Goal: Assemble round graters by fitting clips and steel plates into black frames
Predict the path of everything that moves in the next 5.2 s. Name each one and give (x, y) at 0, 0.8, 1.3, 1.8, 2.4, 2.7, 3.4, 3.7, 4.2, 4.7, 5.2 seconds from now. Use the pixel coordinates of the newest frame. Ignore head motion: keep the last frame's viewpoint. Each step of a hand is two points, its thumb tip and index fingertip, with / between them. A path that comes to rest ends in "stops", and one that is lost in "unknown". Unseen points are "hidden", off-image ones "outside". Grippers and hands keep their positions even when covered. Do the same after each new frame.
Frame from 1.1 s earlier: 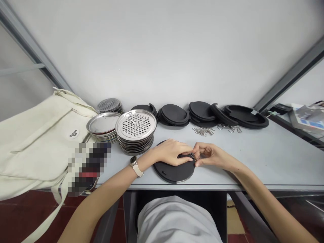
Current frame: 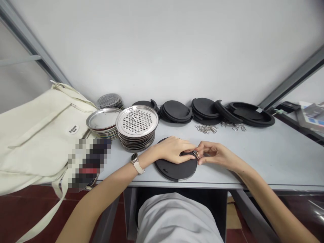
left hand: (192, 158)/(188, 155) (192, 157)/(191, 155) (192, 157)/(191, 155) (195, 157)/(189, 154) (189, 157)/(185, 155) (191, 157)/(194, 151) (196, 160)/(200, 155) (196, 160)/(203, 156) (197, 159)/(206, 157) (197, 158)/(202, 156) (196, 158)/(204, 149)
right hand: (199, 163)/(200, 156) (199, 162)/(197, 157) (199, 161)/(198, 157) (199, 162)/(196, 156) (198, 159)/(195, 153) (199, 161)/(195, 155) (198, 158)/(200, 163) (198, 158)/(201, 164) (197, 157)/(203, 163) (197, 154)/(202, 163) (197, 155)/(205, 164)

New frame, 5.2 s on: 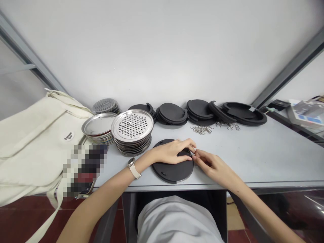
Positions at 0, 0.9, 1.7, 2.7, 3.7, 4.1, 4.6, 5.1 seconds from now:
right hand: (193, 157)/(201, 165) (193, 157)/(199, 166) (194, 156)/(193, 164) (194, 157)/(191, 162) (195, 157)/(194, 165) (196, 157)/(198, 166) (194, 157)/(196, 165) (196, 156)/(199, 166)

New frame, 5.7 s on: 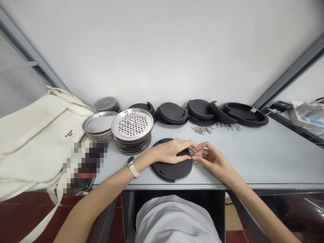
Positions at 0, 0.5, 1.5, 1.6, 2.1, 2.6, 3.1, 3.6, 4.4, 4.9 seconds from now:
small metal clip: (192, 155) (192, 154) (192, 157) (192, 157) (192, 157) (192, 158) (193, 160) (193, 162) (194, 159) (194, 159)
left hand: (192, 159)/(198, 152) (192, 159)/(197, 149) (190, 158)/(191, 155) (190, 158)/(191, 155) (188, 158)/(185, 154) (186, 161)/(184, 159) (190, 162)/(185, 158) (190, 161)/(187, 157) (190, 161)/(186, 157) (191, 161)/(189, 157)
right hand: (194, 156)/(198, 151) (193, 156)/(192, 151) (194, 161)/(189, 151) (194, 160)/(189, 150) (195, 161)/(189, 150) (195, 165)/(189, 154) (195, 165)/(189, 155) (195, 160)/(189, 157) (197, 156)/(195, 153) (192, 154)/(190, 156)

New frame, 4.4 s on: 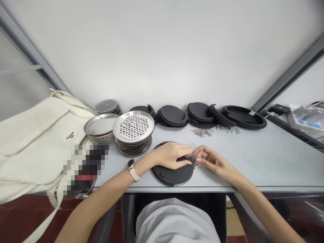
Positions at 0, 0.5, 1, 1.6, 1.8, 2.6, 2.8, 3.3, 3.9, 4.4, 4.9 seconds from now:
right hand: (197, 158)/(195, 155) (193, 157)/(190, 158) (195, 160)/(191, 158) (196, 165)/(189, 157) (195, 167)/(190, 158) stops

